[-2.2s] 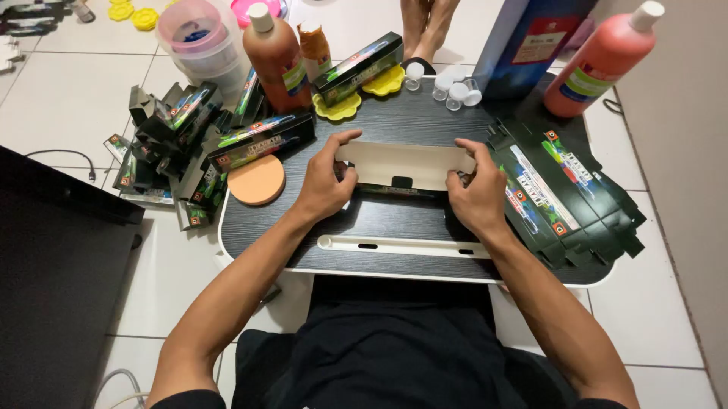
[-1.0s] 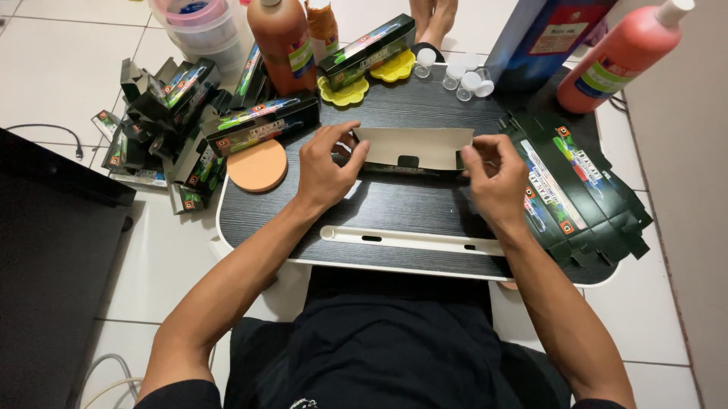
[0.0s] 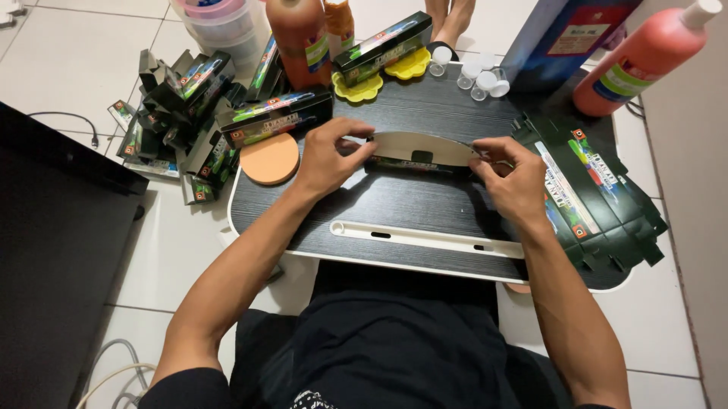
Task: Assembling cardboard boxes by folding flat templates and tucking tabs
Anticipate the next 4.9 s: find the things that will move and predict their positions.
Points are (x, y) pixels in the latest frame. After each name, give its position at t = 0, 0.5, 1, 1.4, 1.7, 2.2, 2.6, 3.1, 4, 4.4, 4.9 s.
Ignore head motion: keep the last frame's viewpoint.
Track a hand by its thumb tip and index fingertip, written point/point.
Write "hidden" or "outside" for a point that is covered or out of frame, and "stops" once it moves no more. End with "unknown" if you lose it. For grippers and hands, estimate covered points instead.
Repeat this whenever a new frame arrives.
left hand: (375, 144)/(372, 126) (360, 150)/(364, 128) (364, 151)/(369, 133) (366, 135)/(371, 136) (381, 146)/(374, 132) (370, 138)/(374, 132) (372, 147)/(378, 128) (374, 146)/(373, 126) (386, 161)/(383, 140) stops
right hand: (470, 162)/(475, 143) (468, 161)/(473, 145) (474, 160)/(479, 137) (480, 154)/(477, 148) (461, 171)/(470, 146) (461, 170)/(465, 145) (466, 170)/(463, 147) (475, 161)/(466, 141) (447, 164)/(469, 146) (466, 175)/(473, 144) (474, 159)/(478, 144)

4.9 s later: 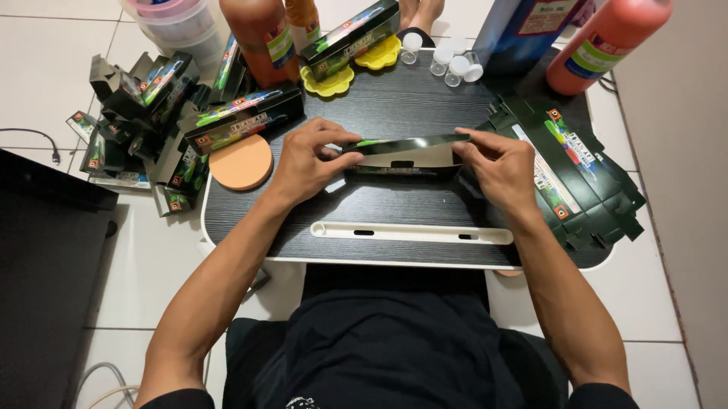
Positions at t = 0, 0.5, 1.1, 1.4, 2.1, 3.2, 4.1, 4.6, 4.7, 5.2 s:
dark green printed cardboard box: (404, 157) (404, 154) (401, 142) (400, 149) (391, 150) (398, 155) (406, 152) (401, 153) stops
left hand: (360, 157)/(358, 134) (354, 144)/(340, 128) (356, 155)/(329, 119) (356, 148)/(346, 140) (333, 135)/(329, 122) (348, 144)/(347, 121) (364, 154)/(359, 139) (358, 159)/(356, 140) stops
right hand: (452, 146)/(455, 130) (456, 151)/(480, 131) (461, 150)/(458, 132) (459, 157)/(453, 158) (453, 167)/(440, 168) (456, 160)/(448, 139) (427, 158)/(449, 131) (445, 158)/(442, 141) (445, 158)/(443, 140) (449, 158)/(445, 146)

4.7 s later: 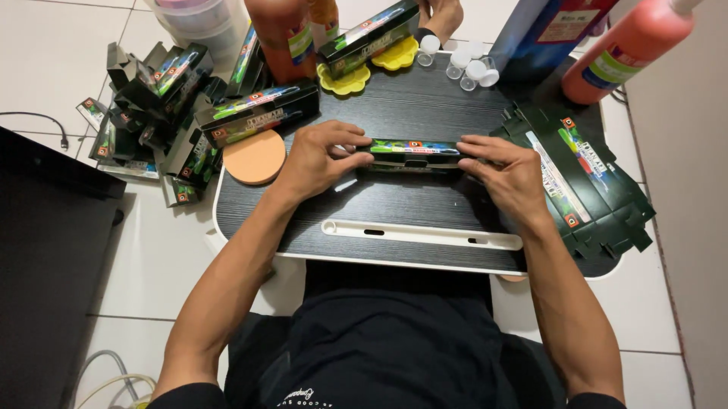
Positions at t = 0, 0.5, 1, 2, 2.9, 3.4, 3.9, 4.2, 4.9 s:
dark green printed cardboard box: (414, 155) (414, 157) (409, 136) (244, 279) hidden hidden hidden hidden hidden
flat green box template with white inside: (574, 178) (574, 178) (574, 178) (574, 178) (579, 175) (580, 173) (585, 175) (587, 161) (436, 143)
left hand: (371, 159)/(371, 139) (370, 163)/(370, 141) (360, 159)/(362, 127) (244, 37)/(229, 32) (416, 155)/(414, 153) (418, 156)/(415, 155) (419, 156)/(416, 155) (417, 156)/(414, 157) (391, 133)/(396, 105)
right hand: (458, 162)/(458, 144) (462, 162)/(459, 149) (496, 144)/(500, 131) (464, 158)/(464, 159) (506, 191)/(534, 167) (531, 180)/(536, 184) (540, 173)/(535, 166) (604, 165)/(599, 152) (483, 180)/(520, 161)

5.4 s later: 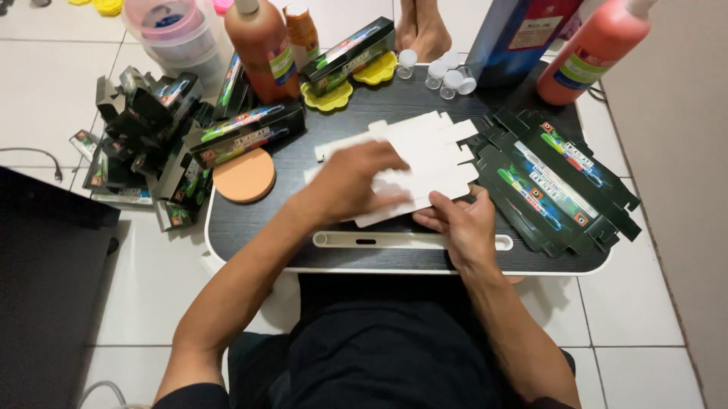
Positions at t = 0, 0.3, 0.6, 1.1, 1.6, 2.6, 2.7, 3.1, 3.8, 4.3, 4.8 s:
flat green box template with white inside: (396, 166) (389, 161) (384, 158) stops
left hand: (410, 198)/(407, 172) (389, 211)/(388, 200) (391, 203)/(383, 198) (387, 201)/(379, 200) (388, 201)/(385, 195) (391, 194)/(382, 194) (395, 202)/(382, 201) (398, 204)/(389, 197) (380, 194)/(369, 180) (358, 198)/(356, 185) (353, 201)/(349, 183)
right hand: (433, 193)/(457, 186) (441, 197)/(477, 188) (416, 194)/(420, 191) (414, 192)/(417, 187) (414, 185)/(415, 187) (419, 196)/(405, 190) (419, 199)/(406, 190) (413, 200)/(404, 188) (410, 188)/(421, 171) (419, 185)/(426, 168) (428, 184)/(430, 167)

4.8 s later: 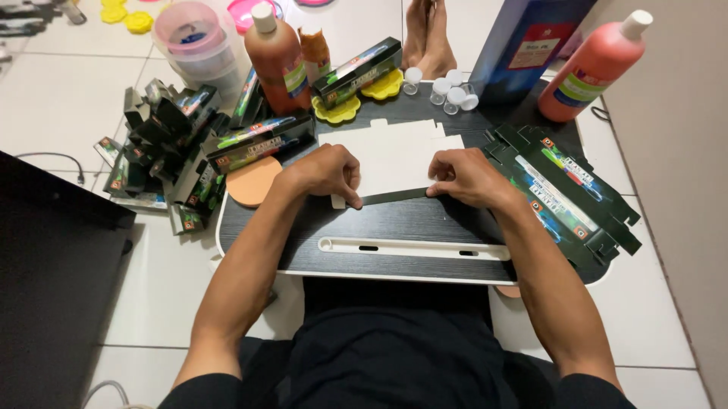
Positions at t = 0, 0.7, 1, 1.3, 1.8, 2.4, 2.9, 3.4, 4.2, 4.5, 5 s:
left hand: (358, 209)/(355, 192) (366, 206)/(353, 192) (384, 204)/(358, 193) (385, 206)/(361, 195) (382, 204)/(360, 193) (365, 208)/(358, 195) (351, 208)/(354, 191) (346, 208)/(351, 191) (348, 207)/(342, 182) (348, 207)/(342, 180) (384, 220)/(380, 179)
right hand: (430, 195)/(432, 178) (426, 199)/(428, 181) (422, 202)/(427, 184) (407, 203)/(425, 184) (419, 203)/(424, 184) (425, 201)/(425, 182) (432, 200)/(428, 185) (435, 200)/(428, 185) (436, 199)/(429, 182) (436, 198)/(429, 181) (434, 199)/(434, 194)

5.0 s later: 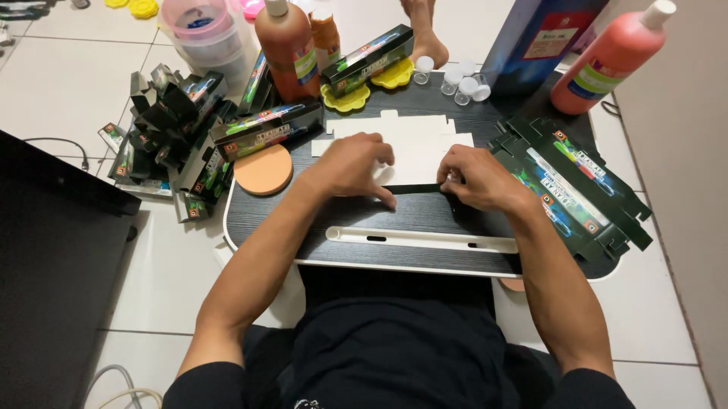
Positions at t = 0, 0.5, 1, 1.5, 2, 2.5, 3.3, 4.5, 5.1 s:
left hand: (393, 209)/(389, 167) (405, 186)/(402, 174) (401, 175)/(403, 159) (399, 177)/(395, 160) (406, 185)/(395, 159) (390, 187)/(374, 161) (373, 190)/(376, 172) (403, 189)/(378, 175) (377, 192)/(383, 168)
right hand: (443, 189)/(444, 184) (434, 178)/(430, 171) (426, 168)/(423, 150) (415, 167)/(420, 159) (410, 176)/(420, 163) (408, 180)/(420, 159) (420, 178)/(426, 159) (420, 175)/(439, 149) (430, 177)/(439, 150)

